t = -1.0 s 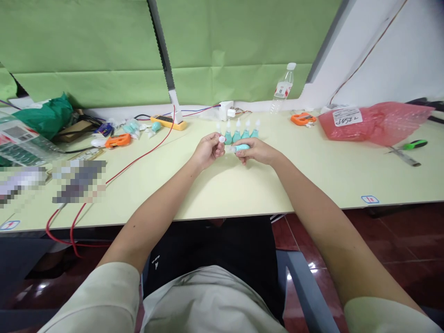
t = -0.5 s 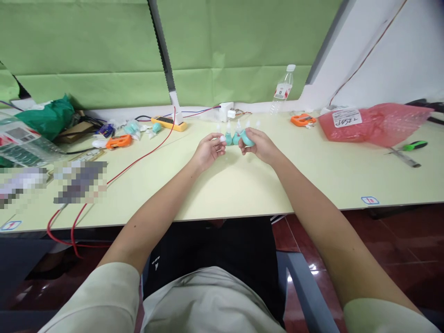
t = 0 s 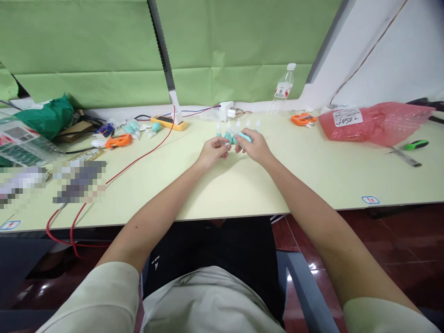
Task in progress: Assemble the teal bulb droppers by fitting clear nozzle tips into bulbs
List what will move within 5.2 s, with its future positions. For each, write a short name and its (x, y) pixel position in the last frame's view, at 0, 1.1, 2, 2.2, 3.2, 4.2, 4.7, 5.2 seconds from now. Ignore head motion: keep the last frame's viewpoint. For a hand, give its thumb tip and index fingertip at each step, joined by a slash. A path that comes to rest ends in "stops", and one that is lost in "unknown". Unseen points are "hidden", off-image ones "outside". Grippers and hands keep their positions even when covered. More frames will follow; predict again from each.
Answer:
left hand: (232, 146)/(230, 143) (230, 151)/(235, 148) (235, 150)/(239, 150) (234, 151)/(239, 150) (233, 152)/(239, 150) (232, 148)/(231, 148) stops

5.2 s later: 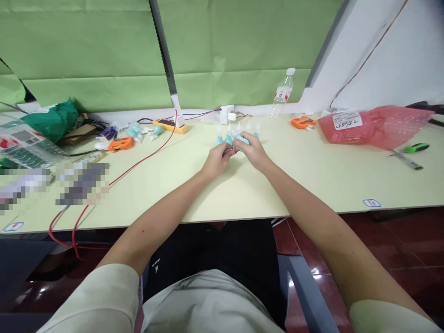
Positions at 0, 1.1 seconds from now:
right hand: (233, 139)/(238, 145) (231, 151)/(240, 145)

